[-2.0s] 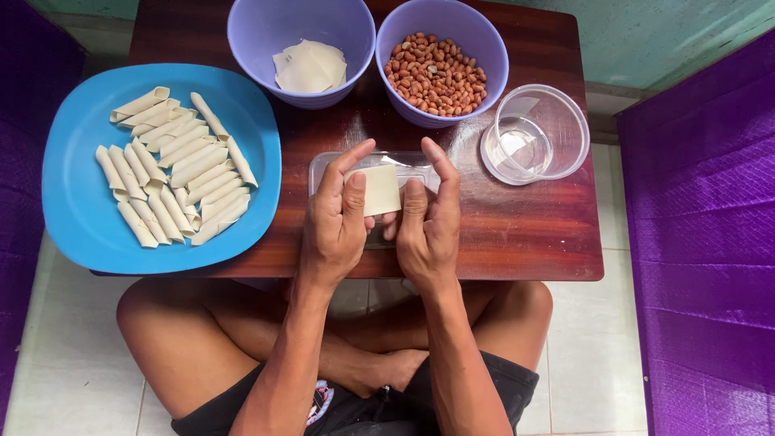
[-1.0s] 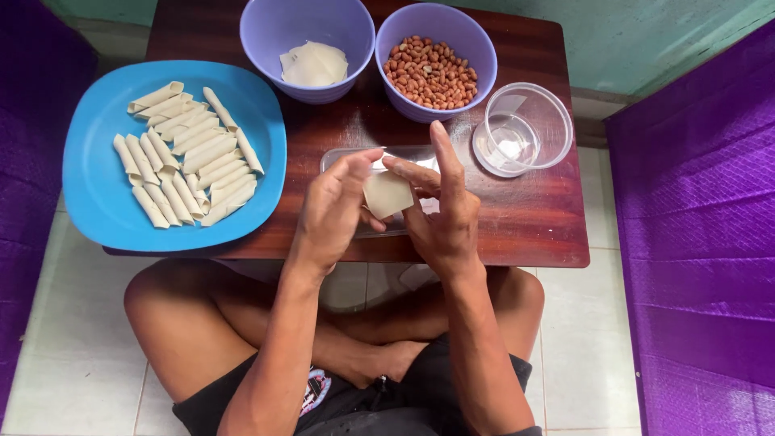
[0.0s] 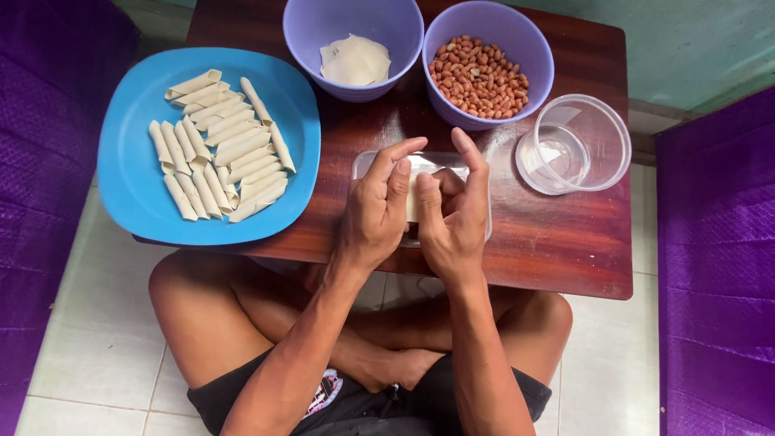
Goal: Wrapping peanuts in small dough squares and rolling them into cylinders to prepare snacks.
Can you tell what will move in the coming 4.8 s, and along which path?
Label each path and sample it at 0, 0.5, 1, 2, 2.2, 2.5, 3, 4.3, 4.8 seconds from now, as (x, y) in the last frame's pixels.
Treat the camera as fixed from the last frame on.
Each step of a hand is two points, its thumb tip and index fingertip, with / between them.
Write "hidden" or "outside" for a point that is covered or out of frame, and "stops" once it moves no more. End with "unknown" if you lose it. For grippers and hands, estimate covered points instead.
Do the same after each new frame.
left hand: (415, 171)/(425, 138) (419, 173)/(421, 141) (402, 166)/(417, 139) (396, 192)/(397, 170) (409, 205)/(400, 177) (402, 196)/(402, 179) (405, 197)/(402, 179) (417, 212)/(413, 187) (416, 214)/(416, 191)
right hand: (431, 176)/(463, 133) (455, 167)/(473, 136) (438, 174)/(458, 130) (430, 184)/(438, 141) (432, 201)/(438, 154) (422, 216)/(430, 162) (416, 230)/(430, 172) (425, 209)/(439, 165) (425, 230)/(439, 185)

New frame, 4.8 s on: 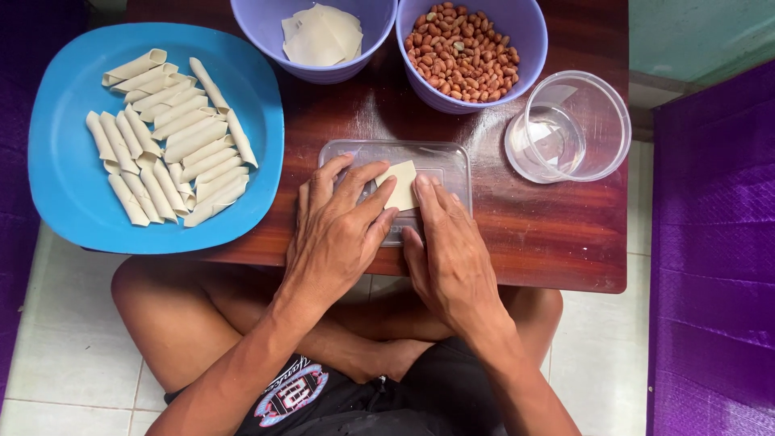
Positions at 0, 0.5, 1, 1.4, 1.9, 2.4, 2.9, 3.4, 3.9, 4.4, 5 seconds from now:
right hand: (404, 229)/(418, 180) (417, 231)/(425, 185) (420, 234)/(438, 191) (420, 232)/(439, 188) (419, 224)/(435, 174) (415, 211)/(436, 159) (413, 217)/(434, 167) (423, 239)/(447, 196) (417, 256)/(442, 212) (402, 229)/(428, 178) (400, 212)/(430, 157)

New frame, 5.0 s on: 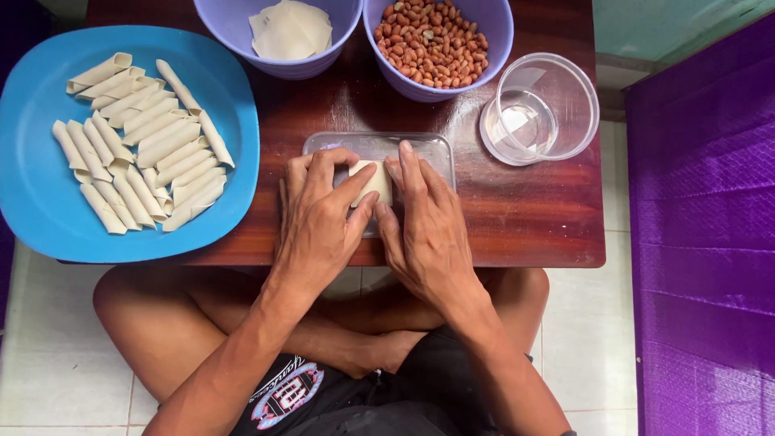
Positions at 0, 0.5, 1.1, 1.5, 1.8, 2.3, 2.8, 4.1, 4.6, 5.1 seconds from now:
small pale dough square: (372, 182) (371, 184) (371, 185) (370, 188) (368, 185) (377, 159) (378, 198) (390, 178) (387, 165) (383, 173)
left hand: (375, 194)/(372, 171) (374, 194)/(374, 172) (374, 197)/(374, 173) (372, 215)/(363, 162) (369, 212)/(364, 161) (368, 158)/(368, 152) (370, 213)/(371, 212) (394, 206)/(394, 181) (380, 187)/(350, 122) (373, 152)/(354, 97)
right hand: (380, 202)/(405, 145) (376, 214)/(401, 159) (383, 246)/(402, 193) (381, 202)/(409, 132) (381, 197)/(394, 126) (397, 167)/(426, 105) (399, 218)/(401, 175) (431, 194)/(446, 145) (402, 183)/(476, 126) (395, 183)/(456, 131)

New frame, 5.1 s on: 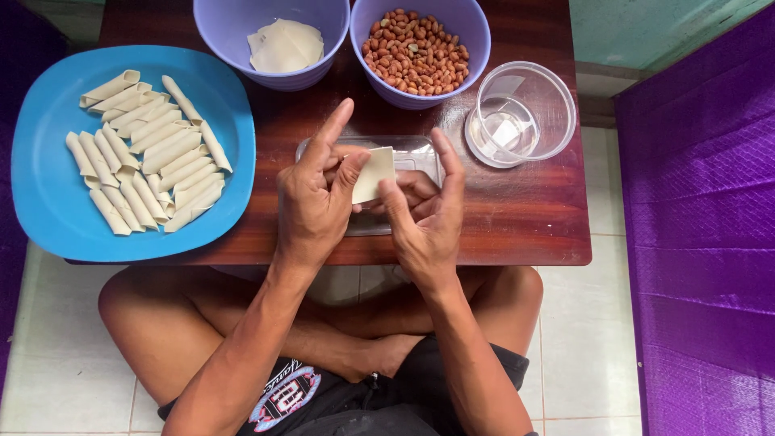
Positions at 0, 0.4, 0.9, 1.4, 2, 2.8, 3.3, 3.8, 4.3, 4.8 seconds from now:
left hand: (363, 154)/(344, 103) (365, 148)/(370, 106) (380, 165)/(372, 110) (359, 161)/(365, 112) (356, 168)/(361, 113) (362, 158)/(371, 111) (358, 191)/(360, 153) (367, 203)/(358, 134) (368, 203)/(358, 131) (369, 53)/outside
right hand: (385, 184)/(441, 133) (405, 180)/(432, 134) (400, 182)/(426, 135) (388, 184)/(420, 134) (387, 187)/(417, 134) (398, 153)/(441, 96) (401, 189)/(404, 131) (379, 189)/(393, 117) (379, 185)/(385, 116) (446, 52)/outside

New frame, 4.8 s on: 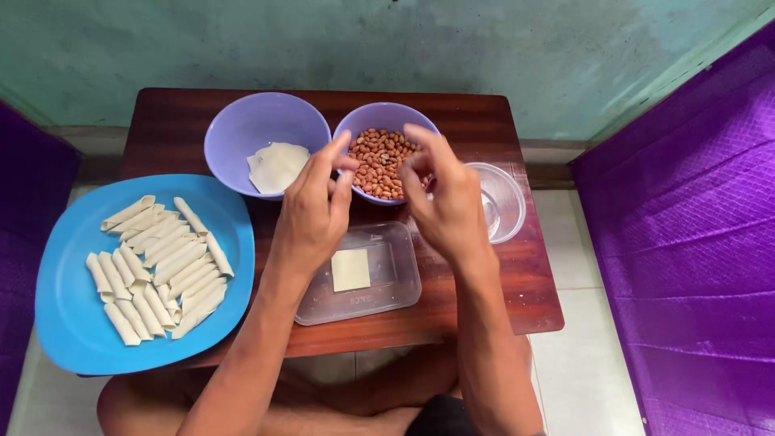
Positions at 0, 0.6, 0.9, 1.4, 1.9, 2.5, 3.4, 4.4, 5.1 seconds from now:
reddish-brown peanut: hidden hidden hidden (373, 239) (362, 280) (359, 280) hidden hidden hidden
left hand: (347, 175)/(348, 134) (337, 163)/(347, 125) (337, 165)/(348, 129) (333, 225)/(338, 205) (333, 279)/(339, 264) (331, 270)/(339, 260) (358, 287)/(355, 267) (353, 296)/(356, 276) (359, 292)/(358, 289)
right hand: (408, 170)/(405, 128) (387, 166)/(380, 128) (381, 163)/(375, 117) (375, 242)/(387, 170) (375, 282)/(364, 232) (370, 281)/(366, 241) (361, 278)/(364, 239) (363, 287)/(359, 247) (370, 292)/(365, 249)

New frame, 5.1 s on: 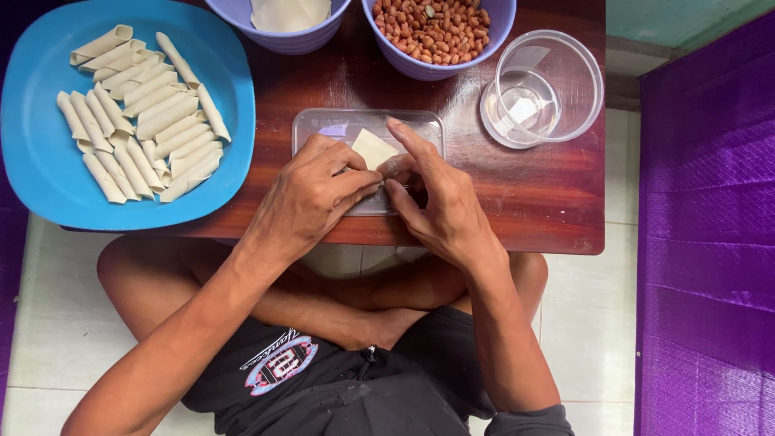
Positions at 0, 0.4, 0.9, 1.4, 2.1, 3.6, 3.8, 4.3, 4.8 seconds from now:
left hand: (378, 181)/(377, 178) (372, 181)/(376, 173) (368, 174)/(366, 170) (365, 175)/(367, 170) (366, 173)/(364, 168) (358, 186)/(366, 158) (364, 179)/(361, 166) (370, 162)/(364, 165) (373, 159)/(370, 159)
right hand: (392, 183)/(393, 125) (387, 174)/(396, 111) (384, 174)/(390, 111) (379, 178)/(383, 118) (379, 176)/(383, 115) (393, 165)/(388, 97) (396, 156)/(399, 93) (396, 163)/(398, 99) (383, 165)/(385, 101)

